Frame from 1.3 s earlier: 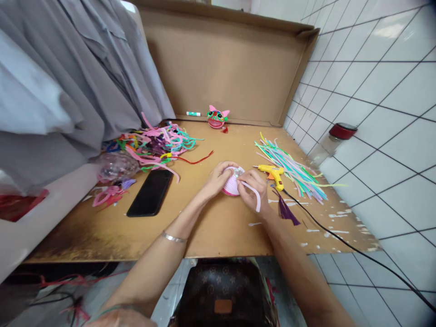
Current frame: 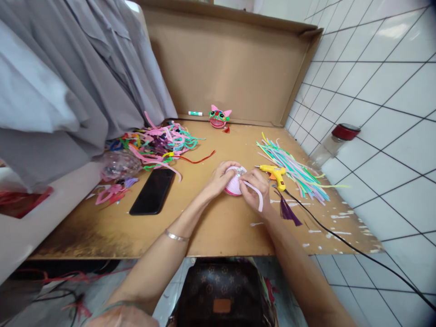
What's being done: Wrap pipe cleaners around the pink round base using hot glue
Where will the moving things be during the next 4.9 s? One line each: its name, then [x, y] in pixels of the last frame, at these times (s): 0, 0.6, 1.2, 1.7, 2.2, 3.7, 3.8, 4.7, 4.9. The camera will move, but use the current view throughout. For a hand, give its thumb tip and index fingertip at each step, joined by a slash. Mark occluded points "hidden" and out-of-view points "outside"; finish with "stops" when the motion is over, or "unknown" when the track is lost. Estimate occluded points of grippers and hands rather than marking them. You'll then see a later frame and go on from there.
left hand: [234, 171]/[240, 167] [232, 171]/[241, 169] [239, 179]/[242, 170] [234, 181]/[243, 168] [233, 181]/[241, 165] [236, 182]/[239, 166] stops

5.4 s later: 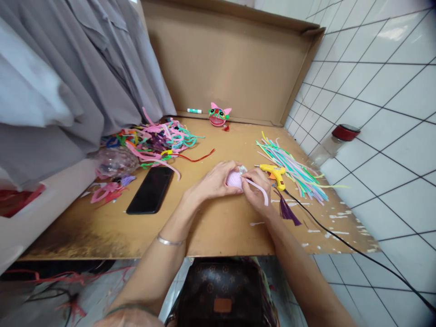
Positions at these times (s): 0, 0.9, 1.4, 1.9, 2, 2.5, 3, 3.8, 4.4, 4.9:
pale pink pipe cleaner: [260, 187] [246, 194] [248, 194] [242, 189] [238, 188] [209, 170] [218, 181] [211, 182] [218, 187] [222, 193]
left hand: [242, 190]/[241, 175] [238, 188]/[235, 172] [242, 193]/[236, 171] [241, 188]/[232, 167] [240, 187]/[231, 166] [235, 186]/[229, 170] [237, 191]/[231, 170] [237, 189]/[231, 169] [237, 189]/[233, 171] [241, 194]/[235, 173]
right hand: [245, 180]/[240, 180] [242, 181]/[243, 166] [237, 182]/[243, 165] [242, 180]/[246, 166] [244, 179]/[248, 166] [251, 176]/[251, 170] [253, 174]/[253, 170] [246, 166]/[241, 165] [239, 177]/[238, 164] [259, 161]/[248, 158]

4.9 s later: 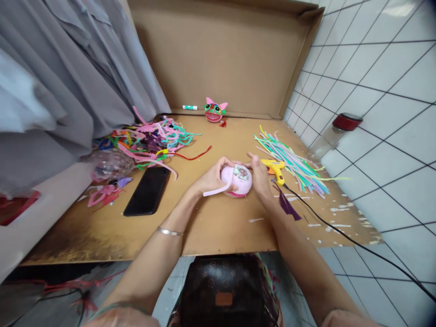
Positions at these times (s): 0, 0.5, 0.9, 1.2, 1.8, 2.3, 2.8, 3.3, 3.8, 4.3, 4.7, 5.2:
pale pink pipe cleaner: [218, 191] [218, 188] [217, 189] [217, 188] [208, 182] [217, 192] [223, 198] [219, 191] [216, 187] [215, 188] [213, 185] [211, 187]
left hand: [238, 191]/[232, 170] [239, 191]/[232, 169] [237, 191]/[231, 169] [237, 190]/[231, 169] [235, 188]/[229, 167] [240, 193]/[233, 171] [242, 196]/[236, 172] [240, 192]/[237, 171] [238, 192]/[240, 172] stops
right hand: [256, 157]/[245, 154] [266, 159]/[253, 155] [265, 159]/[252, 159] [265, 157]/[252, 163] [247, 173]/[251, 171] [245, 170]/[251, 171] [245, 170]/[251, 172] [246, 169]/[252, 171] [247, 169]/[253, 169] [246, 169]/[251, 168] [247, 168]/[253, 167] [243, 167]/[251, 168]

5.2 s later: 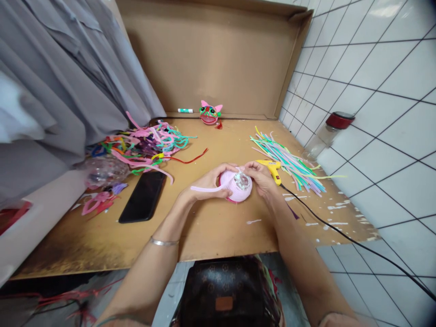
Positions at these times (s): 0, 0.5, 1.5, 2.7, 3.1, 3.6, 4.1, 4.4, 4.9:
pink round base: [236, 184] [236, 185] [232, 181] [232, 183] [235, 184] [236, 184] [231, 178] stops
pale pink pipe cleaner: [207, 190] [206, 189] [198, 178] [195, 182] [199, 187] [204, 181] [203, 170] [200, 164] [200, 164]
yellow hot glue gun: [273, 168] [273, 168] [273, 168] [273, 168] [273, 168] [273, 168] [267, 165] [268, 165] [268, 155]
left hand: [234, 196]/[237, 175] [232, 196]/[236, 174] [229, 189]/[230, 169] [228, 193]/[230, 173] [229, 196]/[234, 174] [235, 198]/[236, 171] [232, 190]/[231, 166] [228, 185]/[226, 164] [228, 186]/[227, 165]
right hand: [239, 169]/[246, 170] [239, 170]/[245, 170] [233, 183]/[236, 160] [243, 178]/[242, 165] [240, 173]/[241, 167] [241, 170]/[242, 168] [273, 159]/[274, 160] [263, 169]/[278, 168] [263, 162]/[272, 159]

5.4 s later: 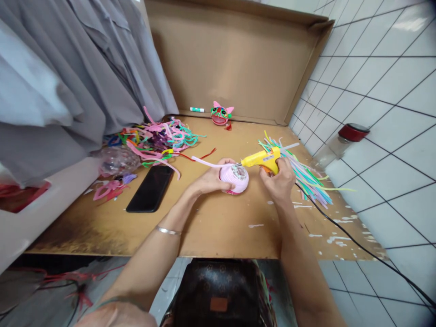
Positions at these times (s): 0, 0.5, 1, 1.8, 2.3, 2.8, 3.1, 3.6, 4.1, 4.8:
yellow hot glue gun: [266, 159] [264, 159] [264, 159] [264, 160] [264, 160] [264, 159] [264, 160] [264, 161] [270, 159] [269, 171]

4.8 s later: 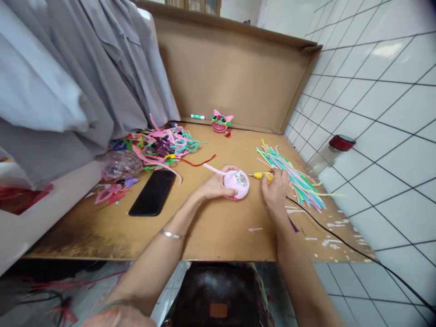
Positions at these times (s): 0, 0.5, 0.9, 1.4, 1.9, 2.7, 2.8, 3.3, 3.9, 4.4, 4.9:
pale pink pipe cleaner: [215, 170] [250, 169] [257, 177] [259, 180] [257, 182] [254, 184] [255, 184] [254, 184] [254, 184] [254, 183] [252, 187]
right hand: [264, 175]/[268, 172] [240, 173]/[237, 175] [245, 177]/[241, 177] [245, 178]/[243, 179] [245, 180]/[242, 182] [244, 181]/[240, 182] stops

